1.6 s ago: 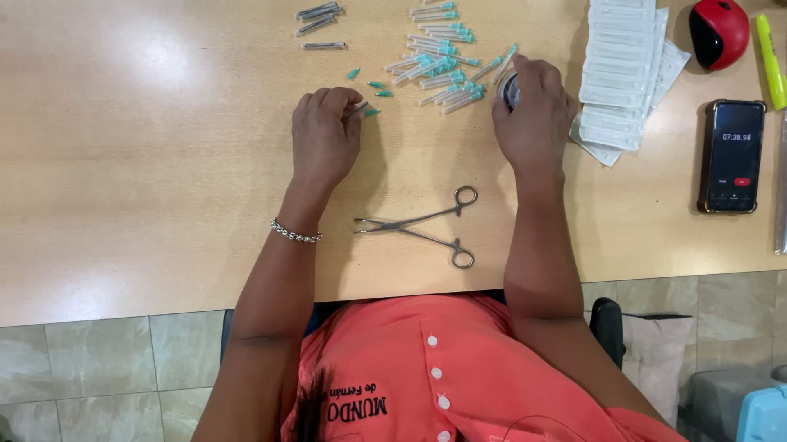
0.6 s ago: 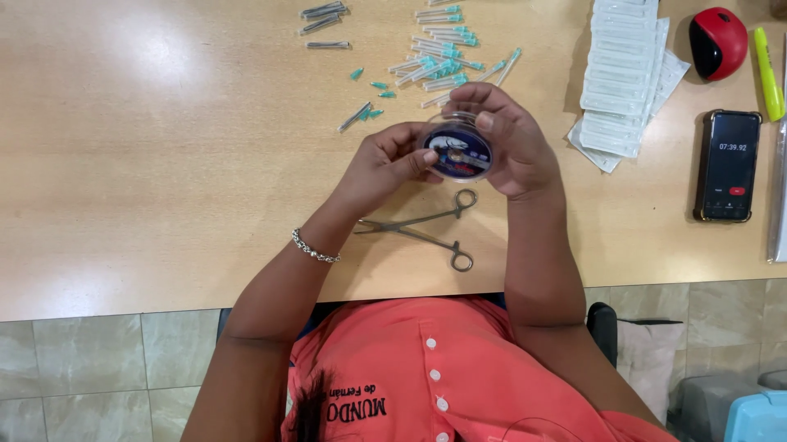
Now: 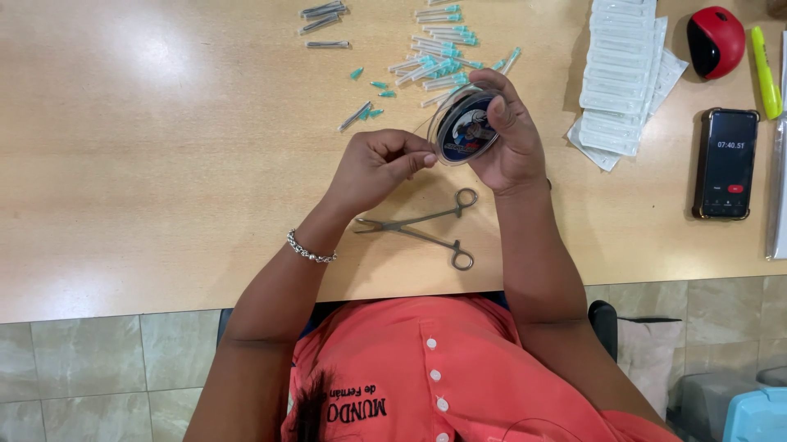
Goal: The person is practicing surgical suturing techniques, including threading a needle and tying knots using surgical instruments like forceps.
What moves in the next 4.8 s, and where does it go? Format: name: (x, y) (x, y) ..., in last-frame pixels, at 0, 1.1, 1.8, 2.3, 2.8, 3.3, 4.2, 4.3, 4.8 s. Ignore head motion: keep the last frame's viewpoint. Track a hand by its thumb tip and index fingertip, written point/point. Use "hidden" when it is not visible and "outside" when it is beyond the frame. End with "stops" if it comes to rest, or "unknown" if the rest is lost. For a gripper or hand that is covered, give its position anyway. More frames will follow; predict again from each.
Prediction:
blue-labelled thread spool: (466, 125) (439, 193) (453, 218) (489, 232) (495, 185) (473, 158) (486, 140) stops
length of thin dark thread: (424, 126) hidden (245, 94) (216, 133) (230, 99) (238, 143) (257, 179) stops
left hand: (434, 159)/(434, 157) (315, 87)/(328, 80) unknown
right hand: (495, 103)/(475, 79) (420, 167)/(414, 162) (445, 223)/(424, 187) (476, 206)/(456, 211) (488, 145)/(473, 161) (468, 120)/(455, 129) (535, 160)/(553, 136) (537, 168)/(546, 149) (540, 194)/(546, 182)

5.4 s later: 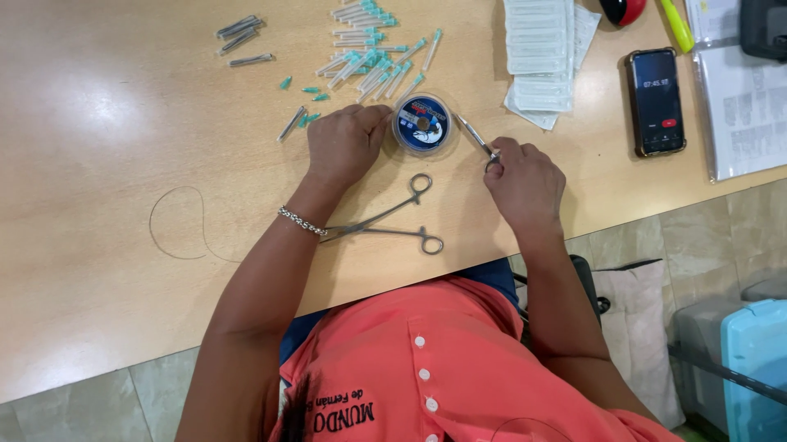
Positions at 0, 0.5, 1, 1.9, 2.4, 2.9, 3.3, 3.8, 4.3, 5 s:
blue-labelled thread spool: (423, 124) (423, 124) (423, 124) (459, 101) (474, 77) stops
small steel scissors: (482, 144) (444, 162) (405, 143) (440, 120) (433, 136) (426, 138) stops
length of thin dark thread: (202, 203) (202, 202) (200, 202) (201, 213) (177, 255) (176, 254) (175, 264) (194, 263) (191, 253) (198, 232)
teal-hub hypodermic needle: hidden hidden (414, 81) (414, 81) (414, 81) (414, 81) (417, 86) (373, 125) (362, 138) (366, 93)
clear plastic needle cap: hidden hidden (403, 94) (403, 94) (403, 94) (403, 94) (400, 94) (357, 131) (351, 141) (346, 150)
left hand: (386, 119)/(388, 113) (383, 115)/(384, 106) (386, 115)/(384, 108) (338, 83)/(344, 81) (259, 77)/(269, 83) (308, 114)/(312, 118) (304, 117)/(303, 137) (350, 137)/(341, 112) (344, 142)/(349, 145) (303, 117)/(351, 98)
right hand: (496, 169)/(499, 150) (445, 160)/(439, 183) (401, 138)/(405, 170) (418, 138)/(425, 119) (453, 170)/(463, 151) (430, 90)/(428, 90) (425, 84)/(418, 79) (377, 125)/(375, 120) (375, 140)/(371, 130) (371, 97)/(376, 94)

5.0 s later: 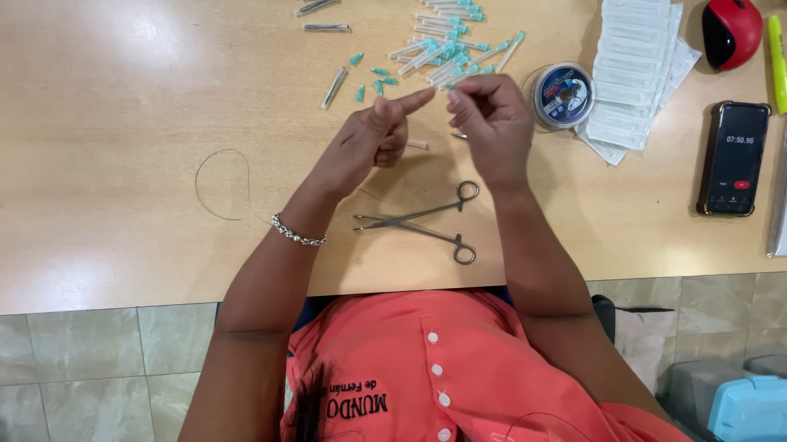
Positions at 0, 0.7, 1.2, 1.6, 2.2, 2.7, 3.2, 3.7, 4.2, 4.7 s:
length of thin dark thread: (250, 196) (256, 194) (260, 194) (248, 178) (300, 150) (306, 190) (296, 186) stops
teal-hub hypodermic needle: (449, 88) (408, 111) (416, 115) (399, 104) (415, 113) (389, 100) (377, 93) stops
clear plastic needle cap: (417, 145) hidden hidden (413, 108) (415, 96) stops
left hand: (384, 102)/(429, 89) (399, 97)/(424, 87) (405, 103)/(431, 93) (392, 100)/(411, 96) (411, 117)/(413, 111) (397, 100)/(411, 95) (388, 95)/(399, 91) (390, 92)/(394, 96) stops
right hand: (452, 94)/(458, 91) (407, 125)/(416, 113) (404, 134)/(404, 128) (463, 103)/(470, 101) (433, 108)/(432, 106) (433, 106)/(432, 105) (447, 111)/(445, 120) (443, 119)/(443, 128) (439, 118)/(440, 129) (419, 122)/(424, 113)

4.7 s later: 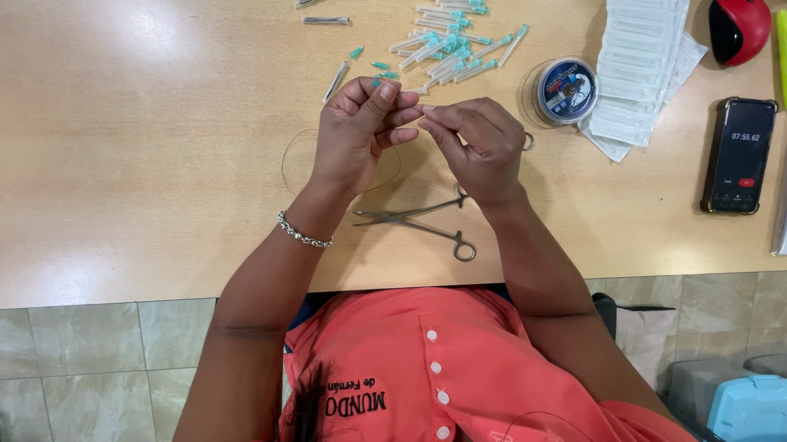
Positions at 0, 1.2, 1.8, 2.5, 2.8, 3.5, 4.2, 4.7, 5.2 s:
length of thin dark thread: (290, 184) (281, 177) (280, 177) (280, 177) (279, 177) (379, 170) (278, 178) (281, 172) (478, 93)
teal-hub hypodermic needle: (379, 85) (371, 80) (378, 82) (375, 82) (380, 85) (368, 78) (417, 116) (428, 139) (422, 129)
left hand: (392, 88)/(394, 90) (384, 82)/(389, 86) (392, 85)/(396, 90) (389, 85)/(393, 87) (394, 88)/(399, 91) (382, 80)/(388, 82) (421, 122)/(426, 131) (432, 149)/(441, 144) (427, 141)/(435, 127)
right hand: (421, 118)/(426, 108) (415, 123)/(427, 117) (414, 121)/(424, 115) (419, 119)/(426, 112) (418, 118)/(434, 110) (420, 117)/(428, 118) (423, 121)/(419, 91) (466, 86)/(467, 93) (626, 47)/(614, 47)

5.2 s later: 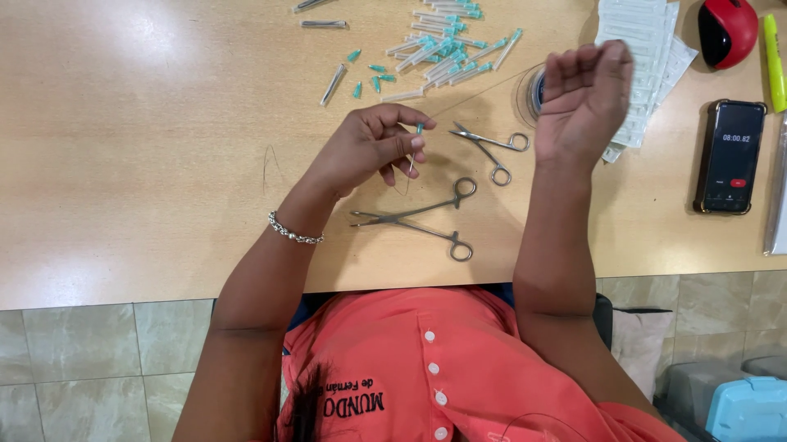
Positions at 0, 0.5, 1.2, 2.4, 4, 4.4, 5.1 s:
length of thin dark thread: (473, 95) (408, 186) (454, 105) (473, 105) (437, 152) (448, 141) (448, 150)
teal-hub hypodermic needle: (418, 130) (415, 121) (422, 127) (404, 105) (410, 106) (428, 125) (425, 120)
left hand: (423, 141)/(431, 128) (420, 129)/(427, 118) (427, 138)/(436, 123) (404, 112)/(411, 96) (412, 116)/(423, 100) (430, 133)/(438, 117) (425, 129)/(437, 115)
right hand: (617, 49)/(605, 49) (450, 107)/(438, 93) (483, 76)/(471, 85) (432, 165)/(433, 171) (461, 92)/(445, 103) (429, 105)/(427, 93) (453, 82)/(450, 86)

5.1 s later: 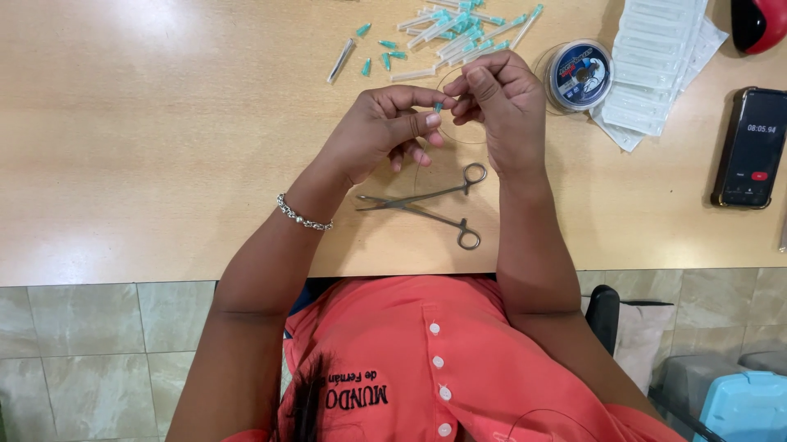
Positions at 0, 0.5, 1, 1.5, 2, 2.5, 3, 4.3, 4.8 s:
length of thin dark thread: (461, 141) (460, 141) (462, 142) (462, 149) (461, 149) (462, 149) (463, 149) (464, 136) (485, 91)
left hand: (438, 119)/(451, 104) (436, 115)/(448, 100) (435, 114)/(445, 99) (435, 114)/(445, 98) (436, 116)/(447, 102) (437, 119)/(449, 105) (437, 120)/(449, 105) (415, 102)/(385, 29) (433, 116)/(473, 69)
right hand: (469, 69)/(466, 74) (465, 72)/(459, 75) (464, 71)/(458, 74) (450, 82)/(447, 82) (466, 69)/(464, 73) (470, 66)/(470, 71) (472, 63)/(469, 68) (451, 67)/(455, 58) (542, 42)/(548, 27)

